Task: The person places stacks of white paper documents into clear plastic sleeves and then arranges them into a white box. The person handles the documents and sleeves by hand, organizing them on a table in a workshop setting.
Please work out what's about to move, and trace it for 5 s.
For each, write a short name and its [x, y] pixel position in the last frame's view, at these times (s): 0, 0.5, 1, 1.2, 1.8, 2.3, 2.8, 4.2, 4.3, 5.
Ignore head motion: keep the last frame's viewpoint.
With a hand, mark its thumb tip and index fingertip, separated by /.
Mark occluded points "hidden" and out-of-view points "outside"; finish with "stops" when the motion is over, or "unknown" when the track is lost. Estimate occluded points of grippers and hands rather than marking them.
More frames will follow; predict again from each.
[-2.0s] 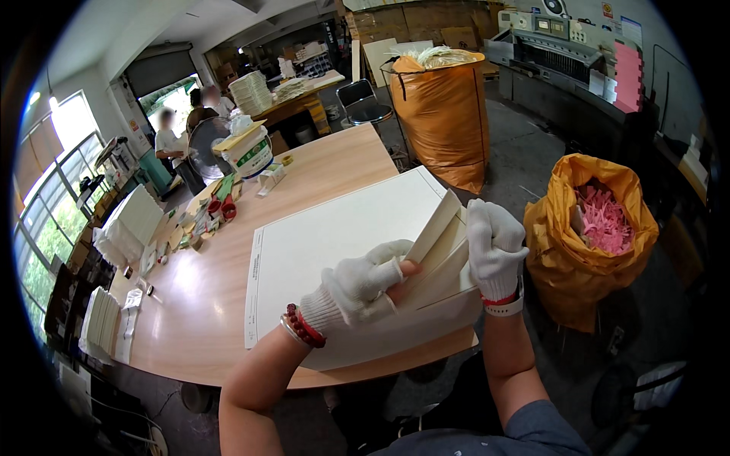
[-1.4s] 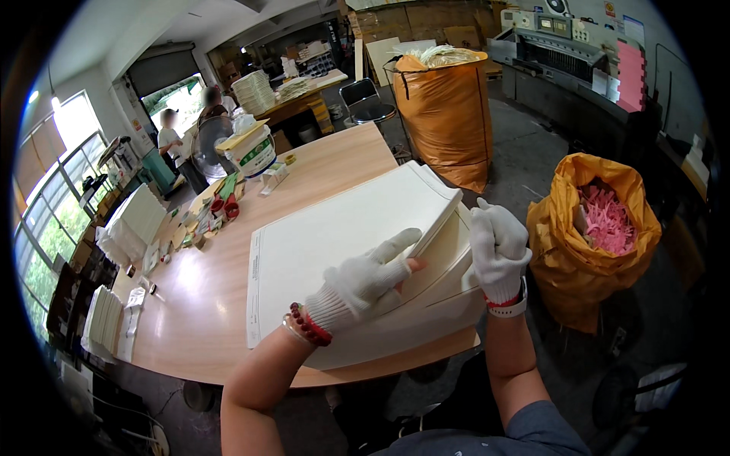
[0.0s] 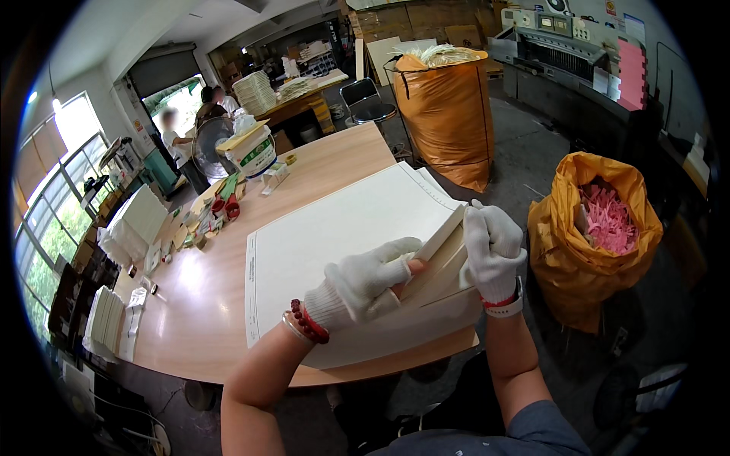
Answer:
bundle of white paper sheets: [342, 243] [341, 244] [343, 243] [342, 243] [341, 239] [341, 240] [341, 241] [344, 240] [342, 243] [347, 224]
left hand: [397, 292]/[423, 271] [401, 287]/[421, 268] [412, 302]/[418, 272] [405, 289]/[425, 265] [416, 300]/[413, 265] [403, 289]/[424, 267] [406, 288]/[417, 276] [414, 293]/[431, 267] [413, 288]/[433, 252] [267, 259]/[237, 231]
right hand: [468, 217]/[467, 220] [467, 220]/[466, 217] [474, 222]/[473, 212] [470, 219]/[470, 227] [471, 224]/[469, 220] [468, 222]/[466, 223] [468, 227]/[465, 221] [487, 223]/[480, 233] [507, 209]/[487, 229] [454, 198]/[446, 191]

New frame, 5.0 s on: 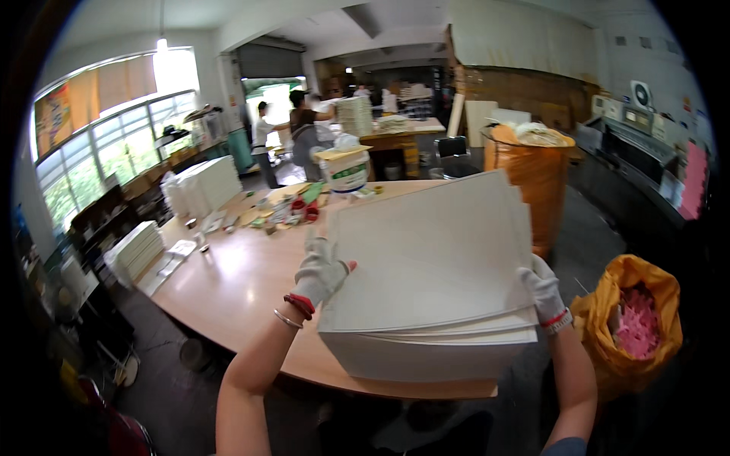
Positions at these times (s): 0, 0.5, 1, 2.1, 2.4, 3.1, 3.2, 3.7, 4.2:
bundle of white paper sheets: [428, 262] [379, 305] [271, 305] [298, 311] stops
left hand: [355, 266]/[337, 234] [303, 330]/[311, 317] [249, 362]/[241, 349] [454, 330]/[457, 326] [467, 329]/[463, 326] [469, 328]/[487, 298] [462, 332]/[489, 305] [470, 332]/[487, 305] [469, 331]/[487, 307]
right hand: [523, 265]/[517, 258] [523, 261]/[516, 266] [527, 258]/[521, 266] [528, 324]/[532, 316] [511, 288]/[518, 281] [523, 293]/[525, 274] [524, 292]/[527, 272] stops

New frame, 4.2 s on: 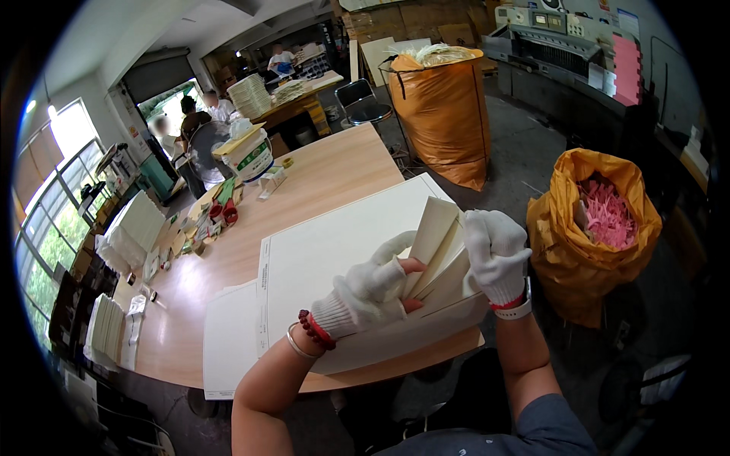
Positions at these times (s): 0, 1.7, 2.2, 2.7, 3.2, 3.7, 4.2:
right hand: [472, 233]/[468, 210] [467, 232]/[467, 224] [471, 234]/[468, 221] [471, 230]/[468, 221] [473, 230]/[472, 225] [473, 231]/[473, 237] [474, 235]/[470, 228]

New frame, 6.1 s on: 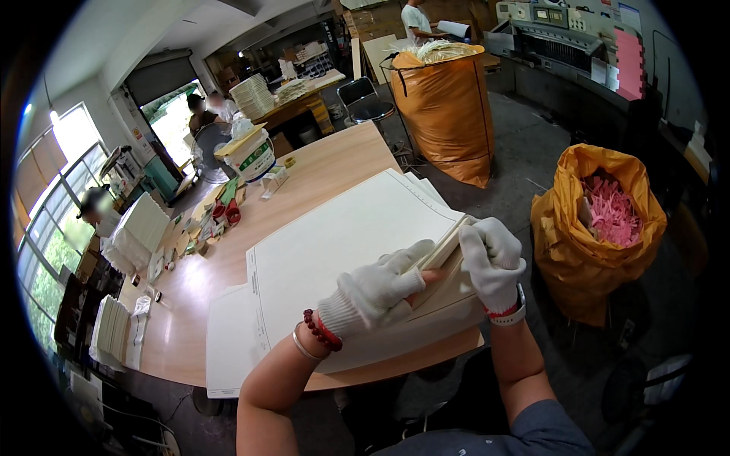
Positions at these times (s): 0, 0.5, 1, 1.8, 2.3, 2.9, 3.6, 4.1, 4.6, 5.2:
bundle of white paper sheets: [346, 249] [346, 248] [348, 249] [342, 266] [218, 330] [238, 341] [234, 335] stops
left hand: [409, 303]/[425, 291] [418, 311]/[422, 286] [426, 304]/[431, 246] [264, 326]/[269, 301] [218, 404]/[209, 392] [235, 383]/[231, 382] [406, 308]/[406, 303] [409, 311]/[392, 307] [387, 303]/[419, 271] [406, 309]/[424, 274]
right hand: [462, 236]/[462, 237] [468, 234]/[468, 236] [463, 187]/[445, 219] [458, 206]/[445, 207] [454, 198]/[451, 207] [457, 203]/[453, 211] [478, 265]/[493, 268] [461, 237]/[458, 221] stops

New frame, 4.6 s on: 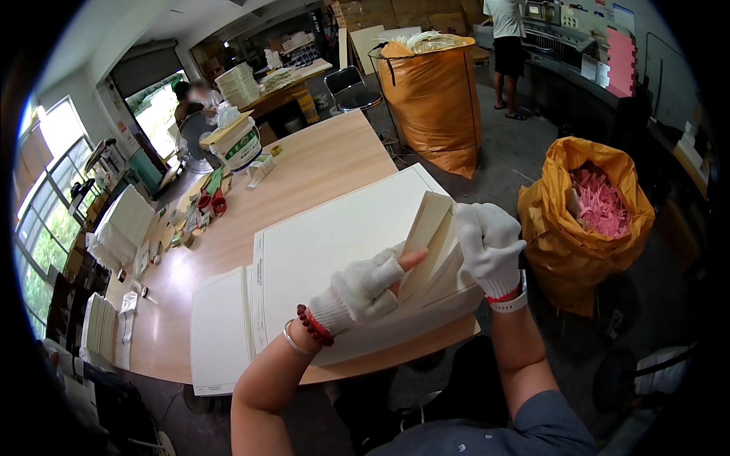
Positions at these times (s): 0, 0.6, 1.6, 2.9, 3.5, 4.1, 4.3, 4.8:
left hand: [386, 290]/[418, 256] [405, 296]/[423, 260] [414, 293]/[422, 265] [418, 292]/[431, 256] [415, 290]/[429, 261] [411, 291]/[428, 269] [421, 302]/[425, 269] [407, 276]/[431, 260]
right hand: [463, 223]/[457, 213] [465, 225]/[460, 210] [467, 225]/[463, 213] [466, 228]/[460, 213] [466, 223]/[462, 218] [464, 221]/[462, 224] [465, 223]/[462, 221] [465, 227]/[465, 231]

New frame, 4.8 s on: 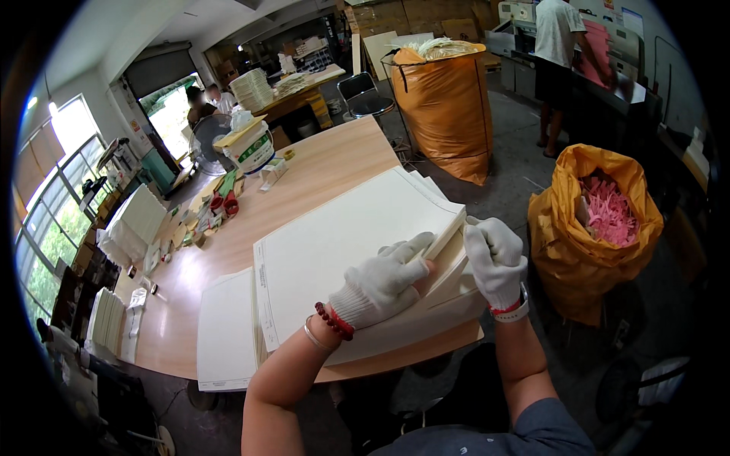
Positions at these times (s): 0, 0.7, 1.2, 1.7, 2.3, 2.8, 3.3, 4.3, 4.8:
bundle of white paper sheets: [348, 245] [351, 244] [356, 245] [357, 246] [359, 245] [359, 245] [349, 250] [329, 285] [201, 317]
left hand: [411, 280]/[434, 265] [429, 298]/[425, 268] [415, 292]/[437, 269] [410, 287]/[438, 256] [414, 293]/[444, 263] [425, 298]/[431, 277] [420, 284]/[441, 237] [277, 341]/[275, 314] [211, 383]/[201, 372]
right hand: [467, 233]/[467, 237] [470, 235]/[465, 227] [467, 237]/[465, 235] [465, 242]/[462, 238] [466, 237]/[468, 245] [469, 237]/[471, 245] [490, 222]/[469, 242] [453, 208]/[445, 213] [453, 200]/[452, 210]

